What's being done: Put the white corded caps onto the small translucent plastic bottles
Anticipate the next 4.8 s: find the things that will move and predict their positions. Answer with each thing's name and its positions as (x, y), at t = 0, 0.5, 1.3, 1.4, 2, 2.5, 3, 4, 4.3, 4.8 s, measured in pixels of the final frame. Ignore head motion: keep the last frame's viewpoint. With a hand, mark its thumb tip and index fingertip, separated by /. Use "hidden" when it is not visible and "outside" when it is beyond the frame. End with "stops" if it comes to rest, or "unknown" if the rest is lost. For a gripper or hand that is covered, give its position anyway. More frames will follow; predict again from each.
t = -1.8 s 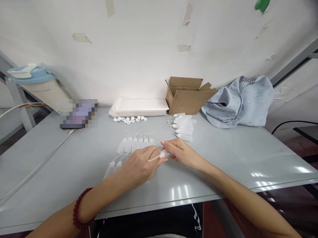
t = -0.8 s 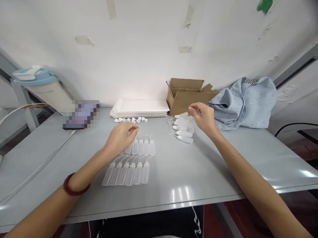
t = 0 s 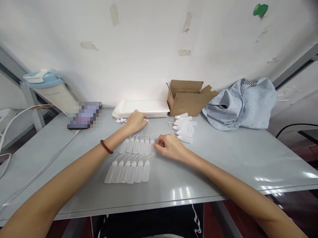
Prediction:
small translucent plastic bottle: (153, 147) (152, 146) (152, 139) (151, 141) (153, 142) (155, 144) (157, 146) (155, 149) (158, 150) (152, 148)
white bottle cap: (147, 120) (146, 122) (143, 133) (144, 135) (147, 141) (149, 144) (152, 144) (153, 149) (153, 150) (149, 149)
left hand: (146, 121)/(147, 120) (146, 122)/(146, 123) (146, 135)/(146, 134) (146, 136)/(146, 135) (150, 143)/(149, 142) (153, 145)/(154, 147) (154, 146)/(155, 149) (155, 148)/(149, 160) (156, 153)/(155, 155) (153, 143)/(152, 157)
right hand: (155, 144)/(159, 148) (153, 146)/(158, 150) (155, 145)/(155, 144) (154, 147)/(155, 146) (157, 137)/(162, 148) (154, 142)/(159, 149) (155, 138)/(159, 154) (158, 141)/(166, 152) (159, 140)/(169, 152) (156, 144)/(159, 150)

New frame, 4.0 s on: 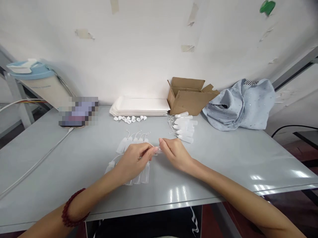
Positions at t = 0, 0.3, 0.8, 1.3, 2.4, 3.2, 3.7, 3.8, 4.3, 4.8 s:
small translucent plastic bottle: (158, 149) (161, 151) (155, 149) (163, 152) (155, 146) (185, 115) hidden hidden hidden hidden
small translucent plastic bottle: (145, 174) (145, 174) (145, 174) (145, 174) (145, 174) (145, 174) (145, 174) (145, 172) (155, 166) (160, 149)
white bottle cap: (155, 150) (155, 151) (152, 149) (158, 153) (151, 146) (178, 116) hidden hidden hidden hidden
white bottle cap: (116, 118) (116, 118) (116, 118) (116, 118) (116, 118) (117, 119) (117, 126) (121, 126) (139, 135) (153, 144)
left hand: (156, 147)/(149, 161) (157, 153)/(156, 155) (154, 143)/(153, 157) (159, 156)/(155, 163) (157, 148)/(155, 148) (116, 122)/(119, 118) (120, 127)/(121, 125) (123, 128)/(123, 126) (141, 136)/(138, 133) (154, 145)/(153, 142)
right hand: (160, 140)/(167, 152) (160, 139)/(171, 152) (158, 143)/(160, 150) (158, 140)/(172, 151) (156, 141)/(161, 151) (189, 113)/(186, 111) (152, 163)/(160, 172) (146, 174)/(156, 182) (155, 169)/(168, 173) (160, 151)/(169, 154)

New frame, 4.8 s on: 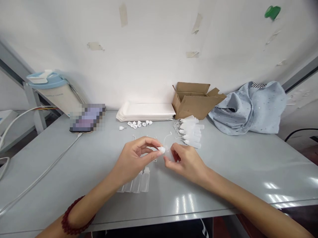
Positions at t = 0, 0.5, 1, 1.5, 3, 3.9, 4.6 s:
small translucent plastic bottle: (168, 155) (166, 154) (165, 150) (165, 150) (167, 155) (165, 160) (165, 156)
white bottle cap: (162, 150) (158, 149) (158, 149) hidden (160, 154) (160, 161) (168, 149)
left hand: (162, 151)/(160, 147) (160, 150)/(157, 148) (159, 149)/(155, 151) (161, 149)/(159, 161) (163, 154)/(148, 166) (164, 154)/(159, 165) (162, 153)/(157, 170)
right hand: (167, 157)/(177, 159) (167, 154)/(172, 160) (173, 152)/(168, 154) (170, 150)/(168, 151) (164, 161)/(168, 157) (168, 156)/(167, 159) (168, 160)/(166, 159)

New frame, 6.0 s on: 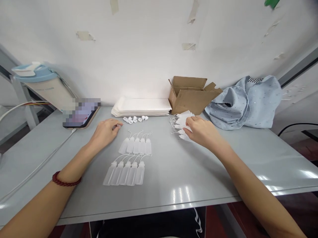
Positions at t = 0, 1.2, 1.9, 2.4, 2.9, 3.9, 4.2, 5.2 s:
small translucent plastic bottle: (140, 174) (148, 179) (163, 143) (160, 151) (160, 155) (157, 155) (155, 151) (160, 150)
white bottle cap: (120, 125) (141, 137) (151, 146) (150, 142) (149, 146) (148, 146) (148, 144) (149, 148)
left hand: (121, 126)/(123, 127) (146, 139)/(143, 135) (153, 148)/(151, 139) (152, 142)/(152, 141) (151, 145)/(152, 144) (152, 144)/(151, 145) (152, 143)/(150, 143) (153, 150)/(155, 147)
right hand: (187, 128)/(189, 128) (148, 179)/(153, 178) (169, 149)/(167, 150) (160, 151)/(164, 151) (161, 151)/(164, 150) (159, 153)/(160, 150) (156, 157)/(156, 152) (160, 140)/(160, 153)

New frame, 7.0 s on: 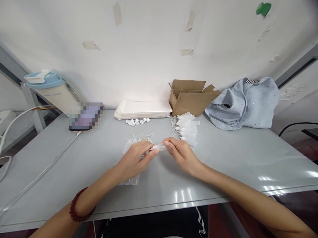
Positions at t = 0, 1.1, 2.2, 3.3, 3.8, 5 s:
small translucent plastic bottle: hidden hidden (151, 147) (158, 141) (159, 145) (159, 150)
white bottle cap: hidden hidden (133, 124) (129, 130) (151, 144) (157, 151)
left hand: (157, 149)/(154, 158) (155, 147)/(156, 148) (128, 127)/(136, 123) (131, 131)/(131, 132) (159, 148)/(153, 145) (158, 145)/(154, 159)
right hand: (165, 141)/(163, 150) (165, 141)/(164, 145) (165, 143)/(159, 138) (158, 149)/(158, 148) (162, 151)/(163, 149) (163, 149)/(165, 146)

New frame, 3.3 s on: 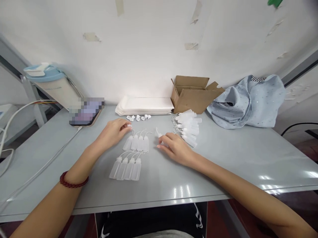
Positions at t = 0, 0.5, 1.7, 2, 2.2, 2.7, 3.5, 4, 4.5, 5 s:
small translucent plastic bottle: (159, 138) (160, 142) (160, 146) (165, 150) (166, 149) (167, 152) (161, 146) (163, 147) (178, 125) hidden
white bottle cap: (130, 126) (152, 140) (157, 147) (159, 149) (158, 147) (159, 150) (156, 148) (156, 148) (171, 125) hidden
left hand: (132, 127)/(131, 128) (160, 144)/(153, 142) (159, 141)/(155, 155) (159, 150)/(161, 152) (162, 152)/(161, 150) (161, 151)/(163, 157) (157, 143)/(151, 160) (158, 150)/(155, 154) (129, 123)/(131, 122) (129, 123)/(134, 121)
right hand: (158, 145)/(159, 144) (162, 147)/(164, 145) (164, 145)/(165, 142) (162, 142)/(164, 142) (163, 141)/(165, 141) (162, 143)/(164, 141) (165, 145)/(160, 146) (162, 139)/(174, 151) (178, 126)/(175, 124) (184, 129)/(180, 128)

